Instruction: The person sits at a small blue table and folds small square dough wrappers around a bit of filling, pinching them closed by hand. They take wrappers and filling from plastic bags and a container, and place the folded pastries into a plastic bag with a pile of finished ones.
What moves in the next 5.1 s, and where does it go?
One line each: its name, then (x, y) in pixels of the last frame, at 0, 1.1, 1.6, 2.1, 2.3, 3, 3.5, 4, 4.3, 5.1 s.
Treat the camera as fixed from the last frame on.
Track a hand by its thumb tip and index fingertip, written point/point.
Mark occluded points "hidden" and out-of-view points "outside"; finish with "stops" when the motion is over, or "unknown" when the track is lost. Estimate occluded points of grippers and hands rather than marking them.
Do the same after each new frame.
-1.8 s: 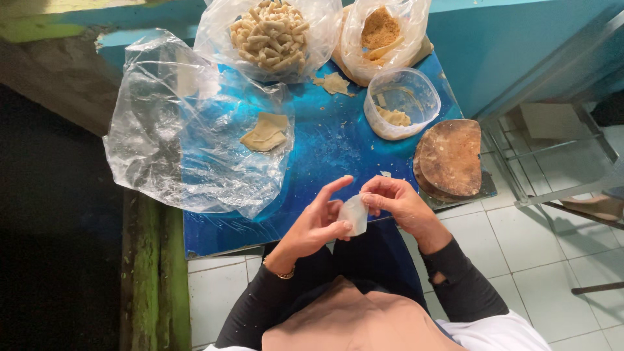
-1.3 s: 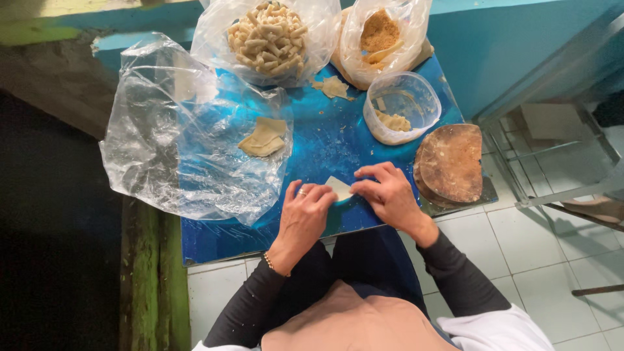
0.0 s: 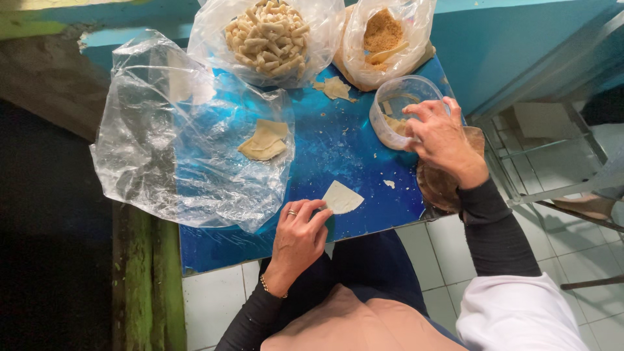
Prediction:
small translucent plastic spoon: (386, 55) (386, 55) (386, 55) (382, 60) (382, 67) (384, 55) (378, 107) (349, 191) (347, 191) (384, 59)
left hand: (321, 224)/(328, 211) (324, 224)/(330, 208) (325, 227)/(331, 211) (325, 231)/(331, 216) (326, 232)/(332, 219) (321, 229)/(328, 216) (319, 217)/(326, 205) (326, 214)/(339, 192) (326, 218)/(339, 196) (324, 215)/(318, 205)
right hand: (408, 148)/(412, 139) (368, 188)/(343, 181) (382, 189)/(358, 187) (395, 49)/(393, 50) (384, 55)/(381, 54) (393, 44)/(391, 44) (391, 100)/(390, 97) (363, 188)/(354, 179) (367, 190)/(354, 181) (398, 42)/(399, 47)

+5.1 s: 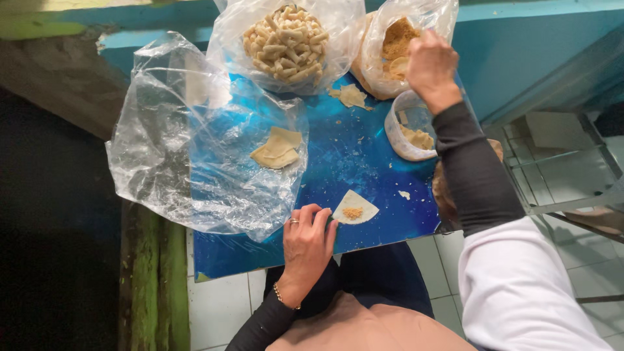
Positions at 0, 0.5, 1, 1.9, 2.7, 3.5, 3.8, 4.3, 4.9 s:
pale dough wrapper: (355, 209) (354, 206) (351, 204) (347, 198) (348, 199) (348, 198) (350, 196) (347, 192) (317, 50)
left hand: (335, 222)/(330, 212) (336, 216)/(333, 213) (346, 217)/(344, 204) (344, 206)/(341, 204) (344, 203)/(340, 203) (343, 199)/(340, 200) (344, 201)/(342, 200) (343, 196)/(343, 191) (349, 190)/(346, 187)
right hand: (414, 48)/(415, 53) (370, 208)/(379, 200) (358, 211)/(365, 198) (350, 206)/(357, 201) (352, 203)/(355, 199) (353, 207)/(354, 200) (354, 198)/(353, 192) (351, 198)/(351, 188) (322, 56)/(320, 56)

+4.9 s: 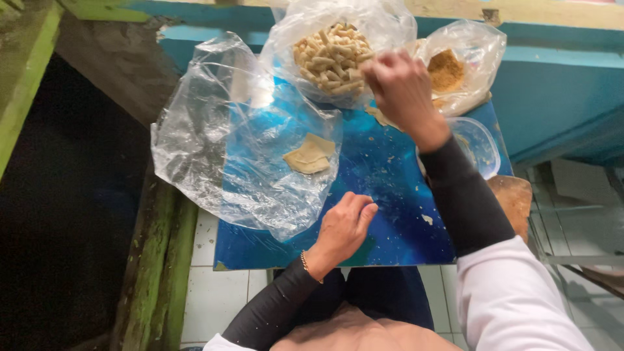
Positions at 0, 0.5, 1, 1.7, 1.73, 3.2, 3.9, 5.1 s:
pale dough wrapper: (311, 153) (310, 155) (354, 149) (376, 210) (376, 211) (373, 216) stops
left hand: (374, 206)/(370, 203) (381, 213)/(373, 212) (363, 194)/(363, 182) (362, 204)/(361, 187) (361, 206)/(361, 191) (361, 225)/(359, 217) (361, 228)/(359, 220) (356, 226)/(358, 216)
right hand: (368, 75)/(367, 74) (320, 159)/(317, 149) (371, 141)/(357, 143) (399, 200)/(404, 188) (409, 195)/(416, 180) (388, 213)/(364, 199) (408, 219)/(387, 211) (465, 86)/(464, 84)

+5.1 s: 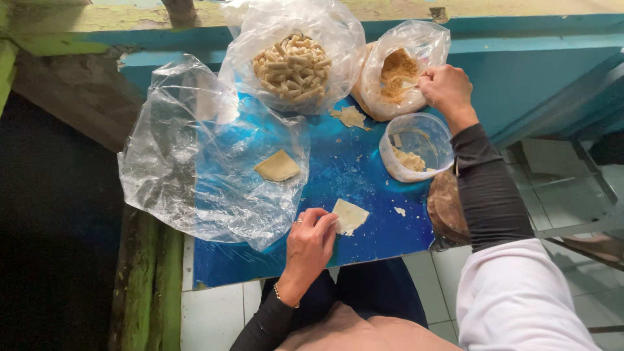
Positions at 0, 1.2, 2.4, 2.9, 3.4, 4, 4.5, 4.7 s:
pale dough wrapper: (349, 216) (346, 211) (346, 214) (346, 213) (343, 213) (343, 210) stops
small translucent plastic spoon: (409, 85) (356, 205) (396, 75) hidden hidden hidden hidden hidden
left hand: (333, 227)/(334, 217) (336, 229)/(346, 209) (330, 229)/(323, 219) (332, 224)/(322, 218) (334, 222)/(328, 218) (346, 229)/(345, 221) (342, 221)/(341, 216) (338, 213)/(338, 209)
right hand: (422, 80)/(422, 79) (369, 202)/(366, 197) (416, 70)/(415, 68) (361, 212)/(367, 204) (357, 213)/(362, 204) (354, 231)/(351, 214) (350, 216)/(350, 211) (345, 214)/(347, 207)

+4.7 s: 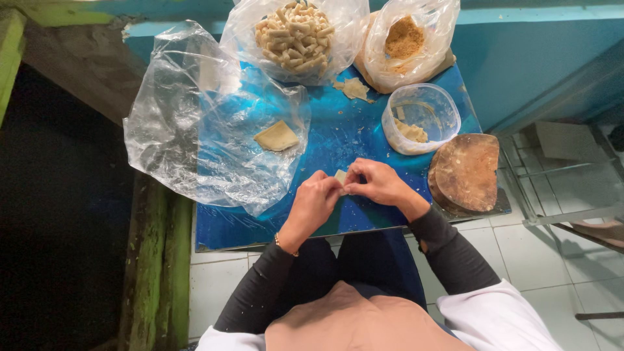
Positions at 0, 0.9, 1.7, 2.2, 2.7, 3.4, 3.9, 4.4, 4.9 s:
pale dough wrapper: (342, 181) (344, 181) (342, 185) (340, 185) (340, 182) (339, 167) hidden hidden hidden
pale dough wrapper: (277, 137) (277, 137) (277, 137) (277, 137) (277, 137) (277, 137) (277, 137) (280, 139) (348, 128)
left hand: (340, 188)/(339, 185) (337, 188)/(336, 189) (340, 197)/(341, 193) (337, 193)/(336, 185) (338, 187)/(338, 178) (334, 169)/(334, 171) (343, 177)/(340, 177) (350, 178)/(342, 183) (335, 170)/(336, 169)
right hand: (347, 190)/(349, 183) (350, 180)/(348, 171) (346, 191)/(352, 188) (346, 188)/(350, 184) (346, 181)/(349, 178) (347, 170)/(343, 163) (293, 25)/(288, 18) (292, 129)/(291, 127) (359, 128)/(357, 125)

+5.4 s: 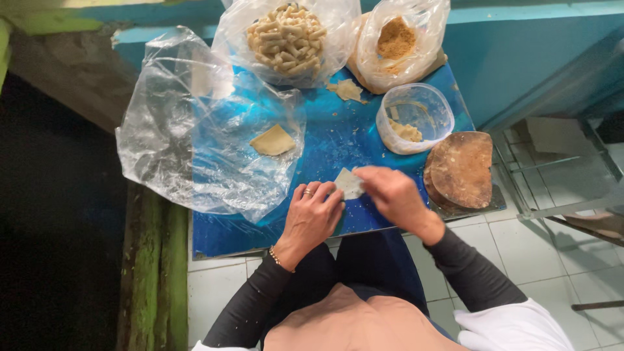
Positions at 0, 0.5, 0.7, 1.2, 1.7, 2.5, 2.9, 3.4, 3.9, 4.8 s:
small translucent plastic spoon: hidden hidden hidden hidden hidden hidden hidden (396, 71) (402, 74) (359, 177)
left hand: (341, 206)/(339, 196) (344, 208)/(341, 198) (344, 208)/(341, 197) (344, 207)/(341, 197) (343, 208)/(342, 196) (344, 209)/(340, 200) (344, 212)/(339, 206) (345, 215)/(340, 209) (338, 205)/(338, 196) (343, 202)/(348, 186)
right hand: (366, 185)/(358, 168) (412, 157)/(411, 144) (405, 155)/(405, 143) (407, 153)/(413, 146) (372, 185)/(348, 171) (399, 178)/(377, 171) (400, 63)/(409, 56) (403, 58)/(396, 59) (422, 73)/(420, 76) (376, 173)/(376, 169)

